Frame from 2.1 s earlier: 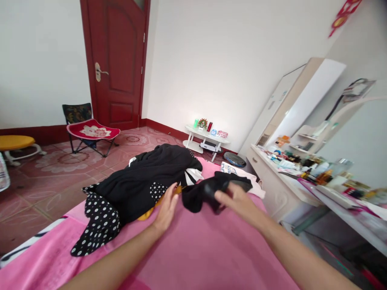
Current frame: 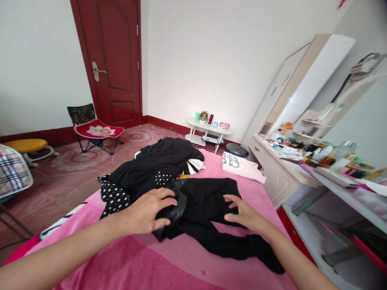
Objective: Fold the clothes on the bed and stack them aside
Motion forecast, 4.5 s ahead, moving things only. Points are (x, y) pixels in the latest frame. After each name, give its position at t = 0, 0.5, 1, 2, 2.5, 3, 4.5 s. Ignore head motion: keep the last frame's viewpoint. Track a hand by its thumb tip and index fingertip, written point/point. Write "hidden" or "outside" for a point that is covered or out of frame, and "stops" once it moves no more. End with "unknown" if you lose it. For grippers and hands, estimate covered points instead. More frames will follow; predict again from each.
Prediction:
black long-sleeved garment with shiny collar: (200, 207) (208, 207) (188, 203) (196, 227) (212, 238) (194, 227) (148, 157)
left hand: (166, 226)/(179, 204) (159, 222)/(172, 213) (157, 194)/(156, 194) (161, 224)/(165, 208) (186, 206)/(188, 204) (162, 229)/(168, 193) (184, 185)/(189, 172)
right hand: (228, 218)/(224, 198) (237, 212)/(232, 212) (216, 208)/(214, 195) (232, 234)/(224, 212) (264, 207)/(268, 210) (238, 259)/(232, 213) (217, 175)/(215, 166)

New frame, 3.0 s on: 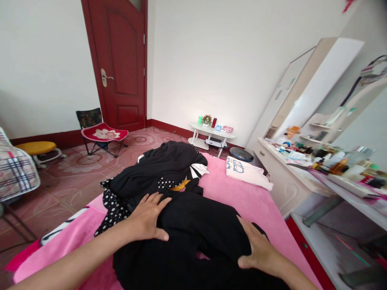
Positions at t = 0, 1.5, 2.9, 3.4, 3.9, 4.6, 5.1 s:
black long-sleeved garment with shiny collar: (197, 238) (152, 159) (142, 173) stops
pale pink sweatshirt: (248, 173) (248, 173) (251, 163) (189, 222) (194, 225) (205, 233) (190, 213)
left hand: (163, 238)/(170, 199) (187, 191)/(191, 177) (200, 205)/(202, 187) (170, 199)/(174, 188) (164, 224)/(174, 216) (148, 233)/(157, 240) (176, 223)/(179, 219)
right hand: (245, 274)/(237, 222) (221, 181)/(219, 172) (262, 149)/(261, 151) (219, 223)/(213, 220) (223, 213)/(223, 214) (279, 239)/(289, 239) (232, 198)/(230, 198)

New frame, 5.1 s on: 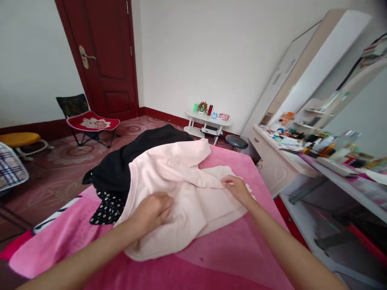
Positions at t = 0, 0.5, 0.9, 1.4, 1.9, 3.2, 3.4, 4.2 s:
pale pink sweatshirt: (184, 197) (176, 196) (178, 198) (186, 215) (182, 218) hidden (203, 203) (202, 192)
left hand: (171, 207)/(174, 203) (182, 228)/(192, 232) (190, 248)/(190, 256) (165, 260)/(192, 245) (147, 270)/(167, 226) unknown
right hand: (226, 182)/(224, 182) (196, 191)/(183, 183) (212, 198)/(208, 200) (270, 246)/(268, 249) (244, 244)/(226, 210) unknown

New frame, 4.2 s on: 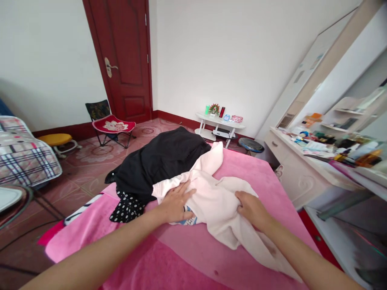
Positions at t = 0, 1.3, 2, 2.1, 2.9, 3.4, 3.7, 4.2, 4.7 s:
left hand: (191, 215)/(196, 190) (188, 204)/(193, 198) (189, 204)/(194, 199) (189, 204)/(194, 199) (188, 203)/(193, 198) stops
right hand: (244, 204)/(237, 201) (233, 203)/(231, 191) (235, 205)/(233, 192) (236, 205)/(234, 192) (235, 204)/(232, 191) stops

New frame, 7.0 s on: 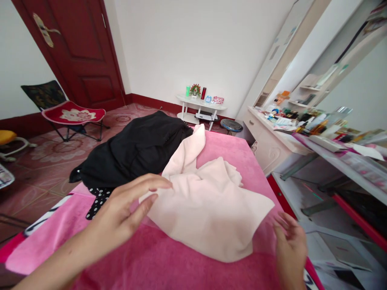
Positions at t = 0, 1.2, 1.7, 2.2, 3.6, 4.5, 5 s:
pale pink sweatshirt: (206, 205) (225, 197) (228, 172) (231, 159) (212, 194) (209, 184) (213, 185)
left hand: (146, 202)/(152, 192) (202, 232)/(192, 194) (154, 145)/(160, 143) (151, 41)/(157, 53) (175, 229)/(180, 222) (200, 140)/(200, 137) (216, 147)/(213, 138)
right hand: (273, 221)/(281, 212) (229, 150)/(229, 152) (336, 152)/(340, 147) (375, 116)/outside (274, 255)/(263, 239) (238, 155)/(241, 157) (239, 147)/(242, 142)

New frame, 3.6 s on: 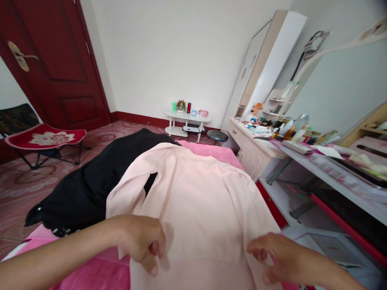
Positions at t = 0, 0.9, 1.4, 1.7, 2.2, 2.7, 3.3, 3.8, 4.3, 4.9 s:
pale pink sweatshirt: (197, 213) (198, 200) (204, 199) (201, 204) (201, 204) (201, 204) (201, 204) (199, 205) (202, 205) (204, 204)
left hand: (156, 265)/(162, 255) (186, 154)/(186, 151) (203, 159)/(199, 151) (202, 166)/(199, 160) (194, 193)/(191, 181) (166, 241)/(174, 220) (134, 214)/(139, 204) (113, 123)/(118, 113) unknown
right hand: (265, 273)/(253, 256) (224, 166)/(227, 167) (224, 157)/(226, 152) (211, 170)/(213, 164) (214, 187)/(220, 179) (227, 226)/(226, 211) (252, 257)/(248, 240) (254, 259)/(252, 239) (282, 267)/(278, 245) (266, 202)/(267, 200)

